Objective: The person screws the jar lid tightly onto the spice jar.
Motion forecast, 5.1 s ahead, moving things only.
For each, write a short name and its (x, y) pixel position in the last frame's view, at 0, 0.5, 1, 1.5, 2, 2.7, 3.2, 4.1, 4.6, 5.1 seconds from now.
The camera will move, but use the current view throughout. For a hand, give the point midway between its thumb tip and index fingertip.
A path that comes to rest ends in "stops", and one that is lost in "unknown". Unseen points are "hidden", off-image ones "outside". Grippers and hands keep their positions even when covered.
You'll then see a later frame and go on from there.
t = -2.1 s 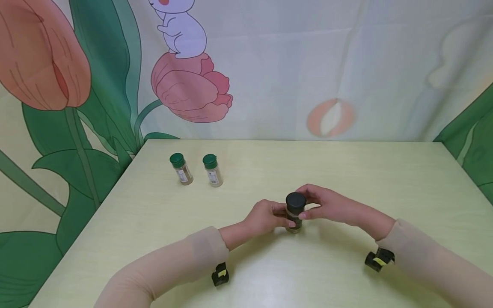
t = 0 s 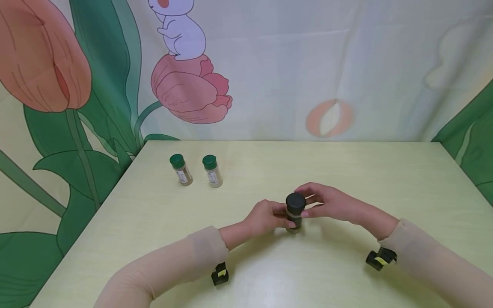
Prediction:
spice jar with black lid: (294, 212) (294, 212) (290, 209) (283, 202) (279, 199) (272, 193) (267, 187) (264, 178) (261, 174) (258, 172)
left hand: (285, 212) (286, 211) (282, 208) (274, 203) (272, 200) (266, 194) (261, 189) (258, 180) (256, 175) (253, 173)
right hand: (286, 199) (296, 203) (300, 210) (303, 214) stops

